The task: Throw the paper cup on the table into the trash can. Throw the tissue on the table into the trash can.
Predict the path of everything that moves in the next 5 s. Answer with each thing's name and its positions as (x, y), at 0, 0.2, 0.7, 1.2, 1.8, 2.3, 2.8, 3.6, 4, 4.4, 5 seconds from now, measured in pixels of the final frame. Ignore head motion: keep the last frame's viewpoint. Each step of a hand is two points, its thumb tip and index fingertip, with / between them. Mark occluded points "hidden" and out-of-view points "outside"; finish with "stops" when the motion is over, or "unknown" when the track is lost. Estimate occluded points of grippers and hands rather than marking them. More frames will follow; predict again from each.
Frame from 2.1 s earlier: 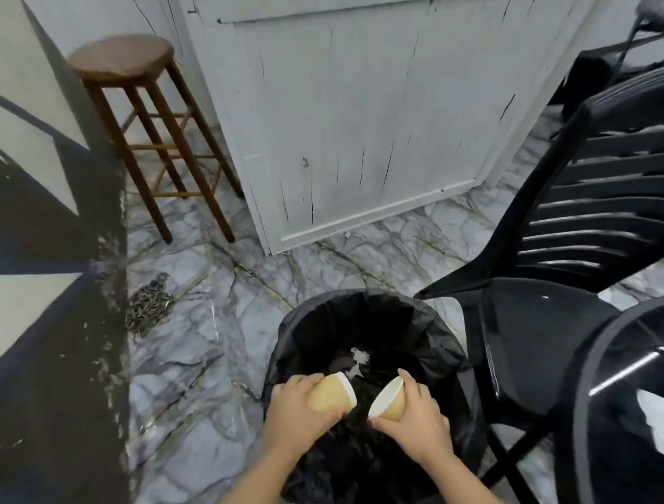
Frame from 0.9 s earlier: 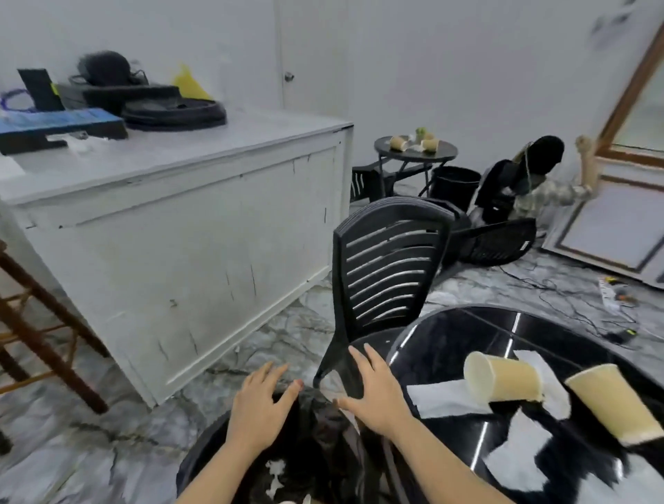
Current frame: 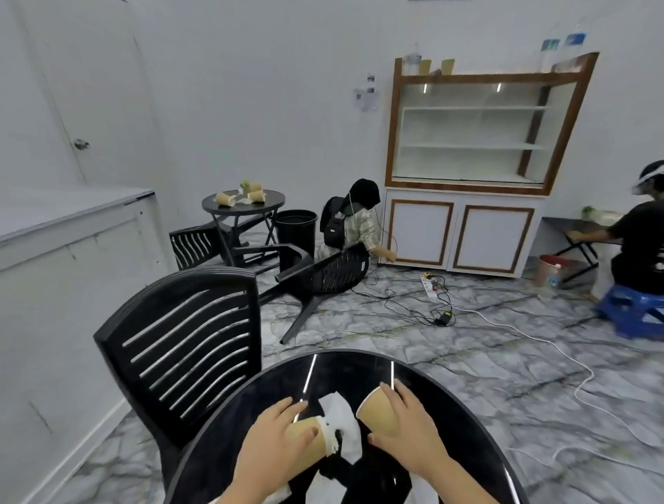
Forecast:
brown paper cup: (308, 441) (312, 433) (308, 431) (308, 435) (195, 482) outside outside outside stops
brown paper cup: (380, 414) (379, 408) (376, 405) (373, 411) (245, 428) outside outside outside stops
left hand: (315, 423)/(308, 394) (325, 429)/(320, 397) (326, 434)/(325, 399) (325, 435)/(321, 397) (210, 475)/(189, 437) outside outside outside outside outside outside/(323, 477)
right hand: (365, 433)/(380, 378) (367, 425)/(378, 374) (366, 429)/(378, 372) (363, 429)/(376, 375) (237, 451)/(252, 379) outside outside outside outside outside/(227, 466) (390, 492)/(418, 433)

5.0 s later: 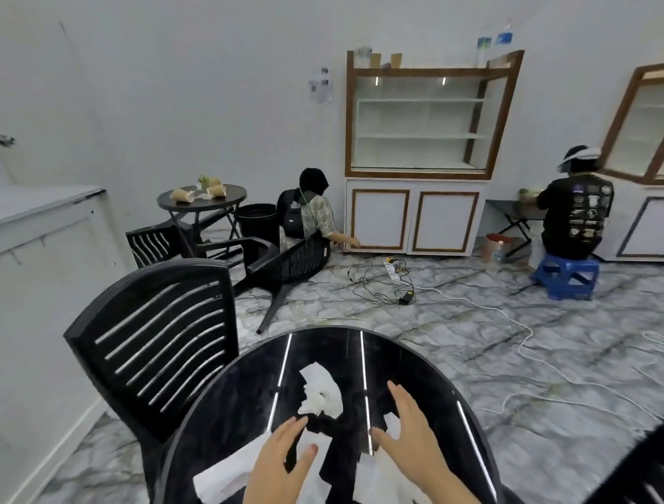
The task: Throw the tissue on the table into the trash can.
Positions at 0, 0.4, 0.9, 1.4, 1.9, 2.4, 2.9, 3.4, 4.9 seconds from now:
white tissue: (314, 464) (314, 464) (315, 457) (320, 452) (307, 432) outside outside outside hidden
white tissue: (394, 447) (394, 447) (391, 443) (391, 430) (372, 403) (216, 456) outside outside hidden
left hand: (317, 449)/(312, 421) (326, 450)/(324, 423) (329, 458)/(322, 446) (317, 452)/(322, 446) (304, 440)/(310, 429) outside/(125, 497) outside outside outside
right hand: (369, 427)/(390, 377) (399, 439)/(411, 397) (376, 456)/(387, 414) (391, 438)/(388, 414) (371, 412)/(360, 393) (215, 471)/(202, 451) outside outside outside

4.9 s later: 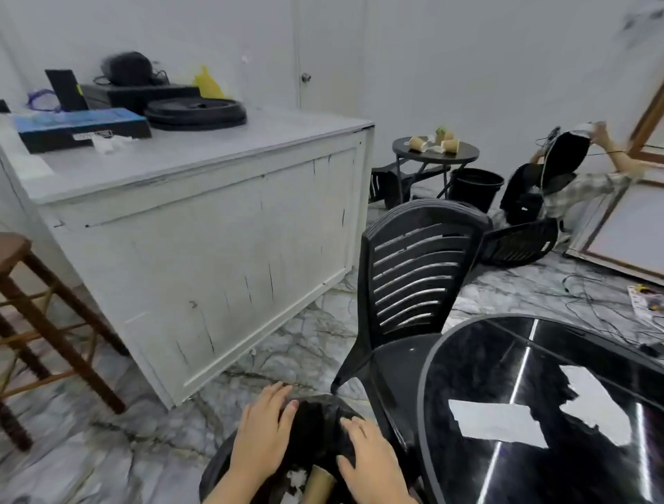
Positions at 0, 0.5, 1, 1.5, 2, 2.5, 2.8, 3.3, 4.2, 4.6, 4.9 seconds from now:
long folded white tissue: (497, 423) (497, 423) (497, 423) (497, 423) (497, 423) (529, 421) (526, 419) (478, 371) (198, 428) (221, 474) outside
white tissue: outside outside outside outside outside outside outside (590, 413) (299, 409) (306, 461) (327, 496)
left hand: (293, 398)/(291, 383) (435, 373)/(431, 353) (572, 418)/(568, 396) (567, 419)/(567, 400) (545, 435)/(544, 404) (540, 412)/(532, 426) (520, 418)/(530, 393) (475, 377)/(482, 355) (191, 440)/(198, 406) (216, 486)/(221, 453) outside/(259, 486)
right hand: (336, 448)/(338, 407) (478, 415)/(483, 375) outside outside outside outside outside (583, 429)/(592, 398) (301, 419)/(297, 394) (305, 472)/(305, 443) outside/(325, 483)

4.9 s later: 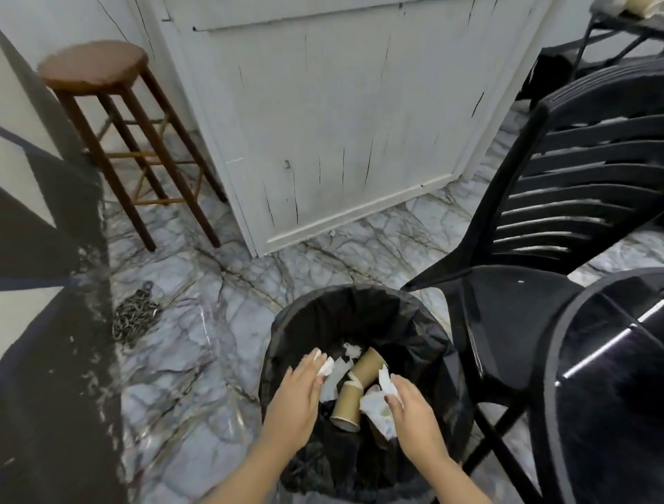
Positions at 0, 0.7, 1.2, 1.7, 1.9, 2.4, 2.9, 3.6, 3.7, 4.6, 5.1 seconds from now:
long folded white tissue: (325, 367) (334, 381) stops
white tissue: (388, 385) (371, 409) stops
left hand: (320, 374)/(327, 350) (338, 396)/(325, 361) (349, 356)/(339, 316) (411, 267)/(404, 203) (452, 259)/(454, 189) (662, 362)/outside outside outside outside outside outside
right hand: (389, 393)/(389, 373) (353, 412)/(379, 376) (380, 375)/(399, 337) (480, 305)/(512, 256) (538, 309)/(586, 256) outside outside outside outside outside outside

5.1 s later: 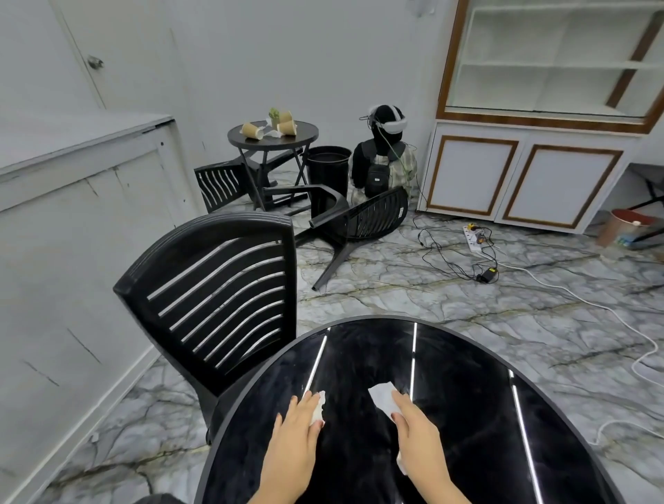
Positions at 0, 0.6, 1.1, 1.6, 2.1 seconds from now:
small crumpled white tissue: (319, 406) (230, 427) outside outside outside
torn white tissue: (386, 400) (306, 405) outside outside outside
left hand: (315, 417)/(319, 386) (225, 443)/(226, 405) outside outside outside
right hand: (395, 419)/(389, 394) (318, 415)/(308, 388) outside outside outside

